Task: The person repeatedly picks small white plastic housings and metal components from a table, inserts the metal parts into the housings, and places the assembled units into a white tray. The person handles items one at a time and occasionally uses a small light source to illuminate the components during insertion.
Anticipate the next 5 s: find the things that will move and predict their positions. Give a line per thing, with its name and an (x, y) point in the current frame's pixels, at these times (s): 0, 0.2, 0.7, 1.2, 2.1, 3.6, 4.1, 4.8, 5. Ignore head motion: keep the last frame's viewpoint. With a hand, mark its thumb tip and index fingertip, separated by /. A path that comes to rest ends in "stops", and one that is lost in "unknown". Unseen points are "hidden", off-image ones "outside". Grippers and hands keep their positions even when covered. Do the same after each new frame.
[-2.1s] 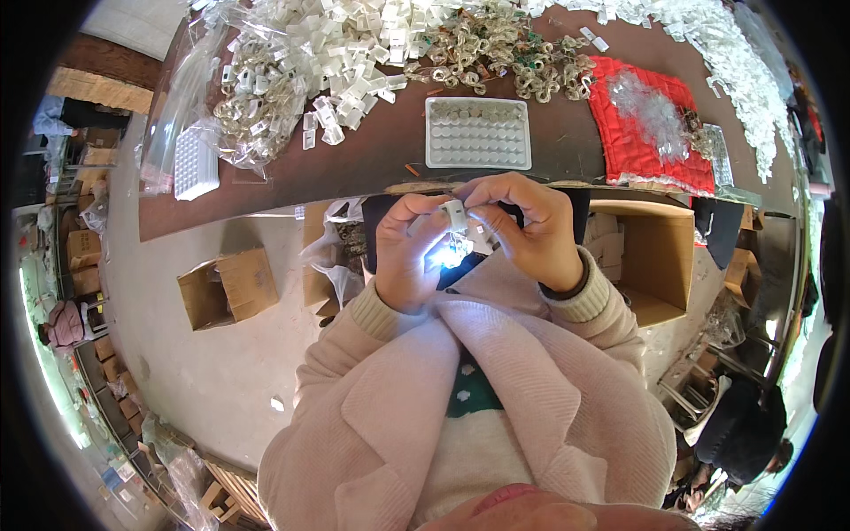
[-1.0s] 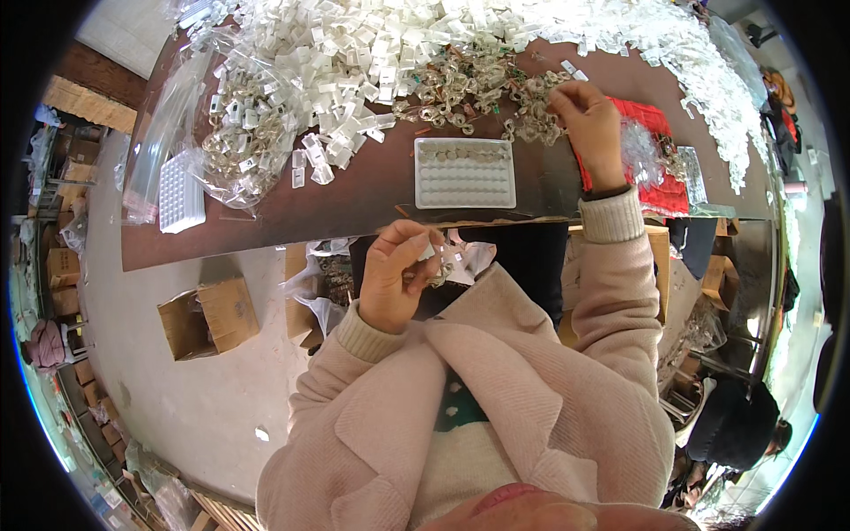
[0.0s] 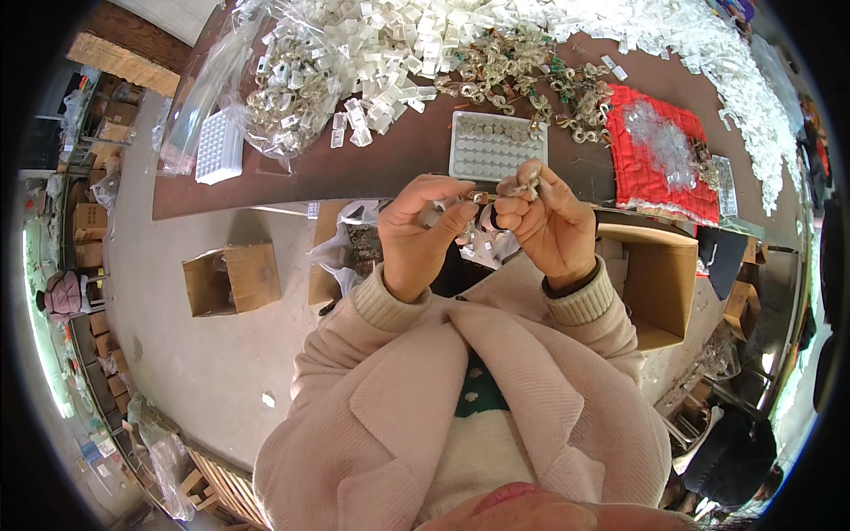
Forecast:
coiled LED wire component: (513, 191) (497, 204) (481, 210) (501, 202) (486, 201) (461, 217) (437, 209) (462, 216) (461, 219)
white hinged plastic housing: hidden hidden hidden hidden (463, 190) (434, 192) (415, 174) (443, 173) (448, 175)
left hand: (470, 208)/(465, 183) (463, 213)/(459, 204) (456, 219)/(452, 205) (350, 104)/(327, 92) (459, 214)/(457, 186) (434, 220)/(421, 207) (413, 194)/(407, 180) (428, 191)/(432, 179) (434, 195)/(436, 182)
right hand: (553, 179)/(528, 160) (506, 213)/(513, 167) (488, 216)/(486, 195) (504, 206)/(501, 192) (496, 207)/(494, 191) (461, 222)/(475, 200) (512, 164)/(508, 149) (503, 148)/(504, 138) (466, 192)/(465, 180)

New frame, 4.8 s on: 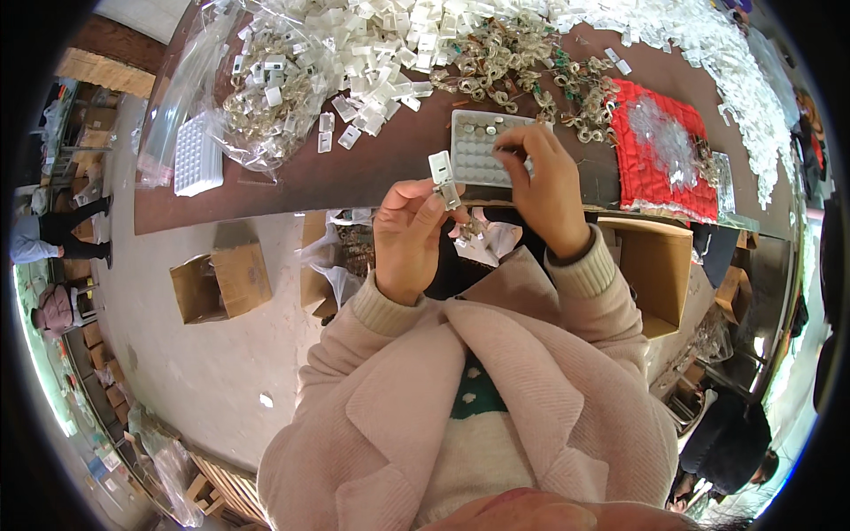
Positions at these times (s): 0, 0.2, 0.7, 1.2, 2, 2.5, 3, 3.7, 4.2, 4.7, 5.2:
coiled LED wire component: (466, 227) (466, 230) (467, 240) (460, 226) (451, 250) (464, 263) (459, 261) (474, 256) stops
white hinged plastic housing: (445, 181) (450, 183) (453, 185) (442, 177) (441, 192) (464, 213) (452, 223) (457, 223) (476, 224) (482, 231) (478, 234)
left hand: (429, 201)/(432, 187) (435, 205)/(437, 191) (434, 204)/(437, 193) (426, 195)/(428, 184) (423, 212)/(429, 204) (440, 223)/(454, 208) (422, 219)/(448, 196) (437, 216)/(446, 210) (458, 221)/(466, 204) (463, 230)/(469, 210) (463, 230)/(468, 210)
right hand: (506, 149)/(508, 140) (471, 202)/(470, 191) (472, 204)/(458, 189) (500, 135)/(495, 121) (460, 230)/(454, 208) (473, 202)/(466, 184) (468, 243)/(464, 231) (604, 183)/(608, 171) (633, 166)/(636, 163) (506, 229)/(503, 223) (501, 232)/(498, 224)

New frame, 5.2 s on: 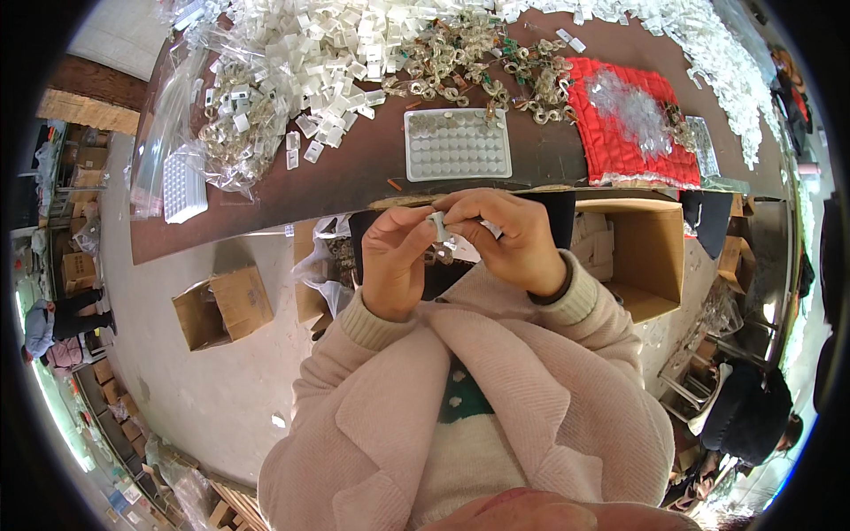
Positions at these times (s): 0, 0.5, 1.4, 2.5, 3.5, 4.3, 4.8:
coiled LED wire component: (442, 248) (426, 251) (424, 234) hidden hidden hidden hidden
white hinged plastic housing: (437, 226) (414, 222) (395, 218) hidden hidden hidden hidden
coiled LED wire component: hidden (499, 102) (426, 202) (443, 184) (414, 219) (424, 225) (434, 232)
white hinged plastic housing: hidden hidden hidden (365, 124) (388, 210) (389, 209) (385, 197)
white hinged plastic housing: hidden hidden hidden (332, 160) (364, 243) (371, 249) (370, 235)
left hand: (421, 223)/(425, 204) (400, 208)/(417, 193) (406, 204)/(411, 204) (364, 152)/(345, 137) (404, 234)/(379, 217) (398, 229)/(374, 220) (386, 214)/(378, 207)
right hand: (460, 221)/(454, 213) (505, 98)/(494, 91) (439, 209)/(428, 194) (448, 188)/(441, 173) (425, 225)/(419, 210) (429, 228)/(437, 210) (418, 237)/(406, 214)

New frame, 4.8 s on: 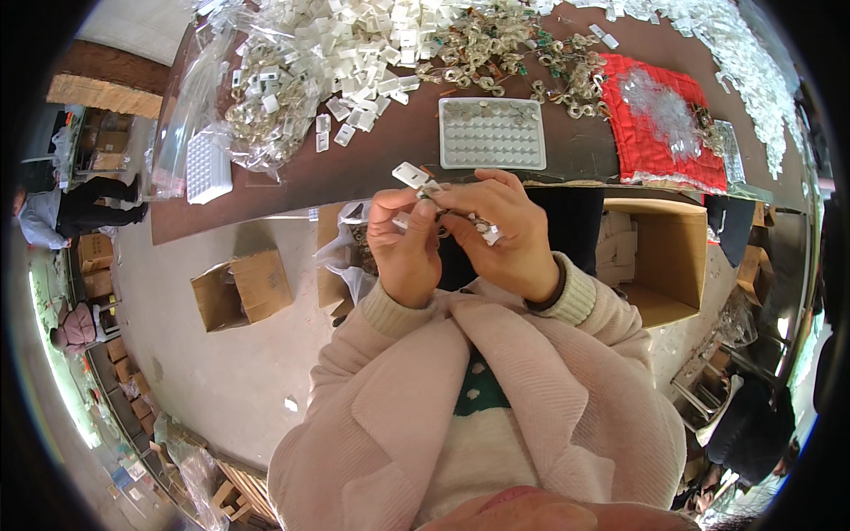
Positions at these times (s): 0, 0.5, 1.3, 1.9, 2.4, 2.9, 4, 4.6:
coiled LED wire component: (467, 220) (448, 223) (449, 221) (454, 223) (453, 224) (461, 218) (448, 225) (446, 226)
white hinged plastic housing: (418, 183) (425, 171) (436, 171) (439, 172) (438, 173) (436, 168) (433, 176) (431, 174)
white hinged plastic housing: (401, 220) (403, 203) (407, 201) (408, 201) (408, 202) (408, 203) (402, 204) hidden
left hand: (418, 200)/(411, 193) (420, 187)/(414, 174) (424, 185)/(426, 174) (426, 187)/(428, 176) (426, 188)/(428, 177) (432, 193)/(425, 178) stops
right hand: (451, 225)/(440, 201) (524, 126)/(521, 113) (539, 123)/(533, 112) (534, 125)/(525, 111) (530, 131)/(514, 119) (475, 184)/(463, 167) (474, 158)/(463, 137) (452, 168)/(446, 157)

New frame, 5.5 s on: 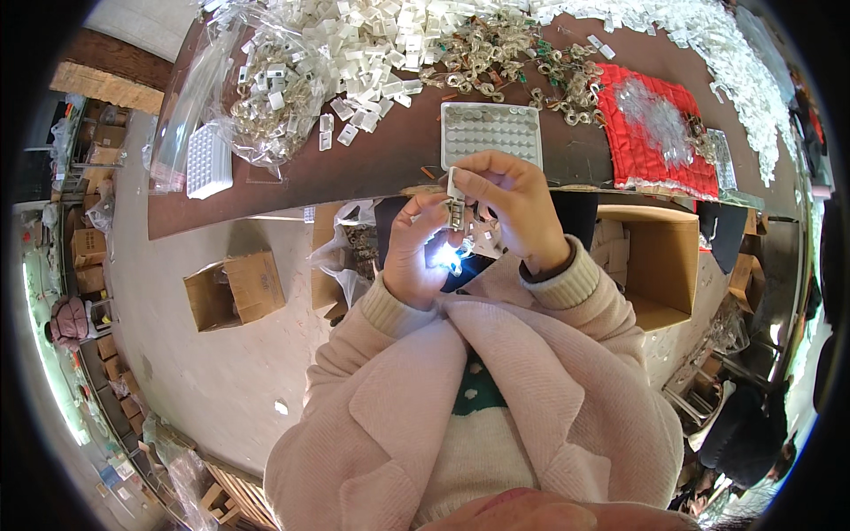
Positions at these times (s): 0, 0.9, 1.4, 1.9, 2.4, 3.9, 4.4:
coiled LED wire component: (452, 255) (452, 246) (466, 246) (473, 247) (485, 245) (461, 245) (452, 235)
white hinged plastic housing: (456, 199) (440, 201) (453, 199) (465, 205) (480, 207) (449, 209) hidden
coiled LED wire component: hidden hidden hidden hidden hidden (597, 72) (475, 185)
left hand: (435, 207)/(445, 196) (419, 195)/(442, 175) (432, 193)/(449, 186) (450, 195)/(466, 194) (456, 207)/(464, 194) (454, 198)/(460, 195) (458, 194)/(459, 184)
right hand: (459, 180)/(450, 172) (454, 214)/(451, 203) (479, 229)/(469, 207) (634, 135)/(637, 129) (503, 200)/(500, 192) (592, 79)/(598, 65) (481, 199)/(482, 176)

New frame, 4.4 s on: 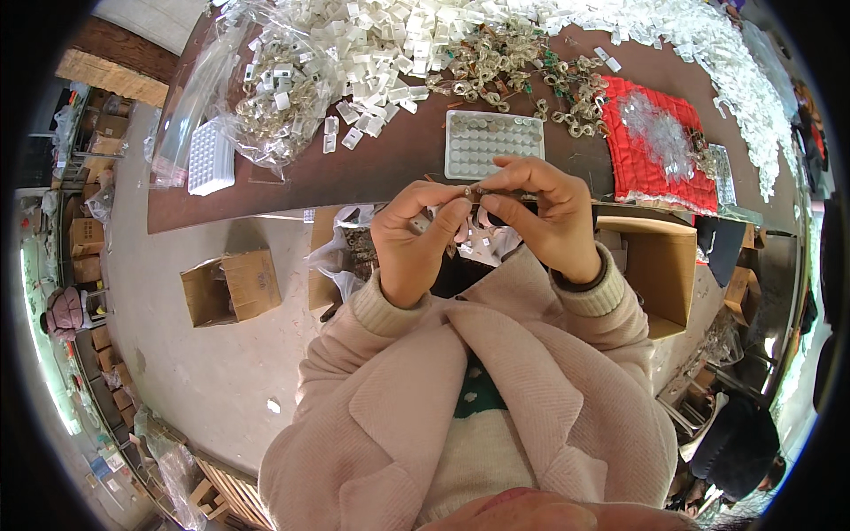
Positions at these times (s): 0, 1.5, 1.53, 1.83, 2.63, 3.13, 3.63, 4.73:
coiled LED wire component: (478, 195) (470, 203) (468, 203) (467, 212) (474, 231) (455, 231) (461, 245) (462, 219)
left hand: (461, 203)/(462, 193) (455, 210)/(455, 187) (455, 211)/(455, 189) (454, 223)/(455, 202) (459, 238)/(470, 215) (425, 210)/(431, 187) (438, 222)/(447, 202) (366, 145)/(351, 136)
right hand: (484, 210)/(485, 186) (476, 220)/(481, 193) (476, 222)/(480, 195) (477, 221)/(477, 203) (471, 225)/(471, 211) (471, 213)/(471, 186) (474, 223)/(473, 208) (473, 217)/(463, 206)

